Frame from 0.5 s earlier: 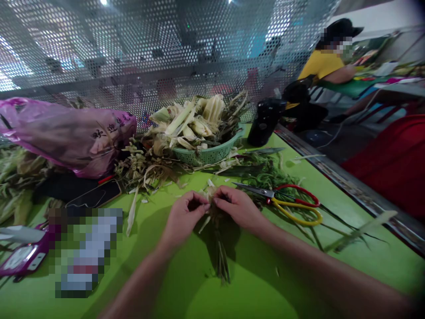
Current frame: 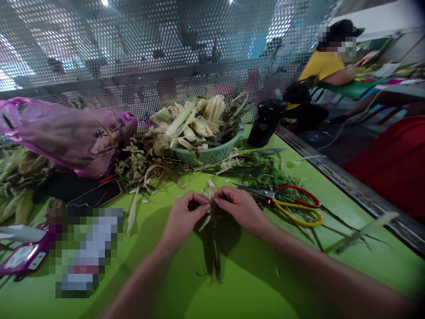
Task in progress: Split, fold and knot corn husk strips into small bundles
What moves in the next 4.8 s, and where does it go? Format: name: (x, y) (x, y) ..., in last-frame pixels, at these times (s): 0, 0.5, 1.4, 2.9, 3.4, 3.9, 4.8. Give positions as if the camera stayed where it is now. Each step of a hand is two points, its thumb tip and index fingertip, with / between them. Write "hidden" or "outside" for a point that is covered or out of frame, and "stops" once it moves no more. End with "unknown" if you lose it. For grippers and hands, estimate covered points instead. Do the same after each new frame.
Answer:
knotted corn husk bundle: (212, 211) (207, 212) (215, 206) (211, 197) stops
left hand: (211, 205)/(207, 205) (207, 200)/(201, 201) (210, 222)/(215, 195) (212, 203)/(212, 200) (212, 205)/(211, 207) (214, 206)/(209, 208) (213, 203)/(215, 199)
right hand: (216, 199)/(216, 205) (216, 204)/(217, 207) (221, 193)/(221, 198) (221, 193)/(223, 191) (223, 199)/(216, 197) (223, 202)/(218, 202) (226, 200)/(222, 194)

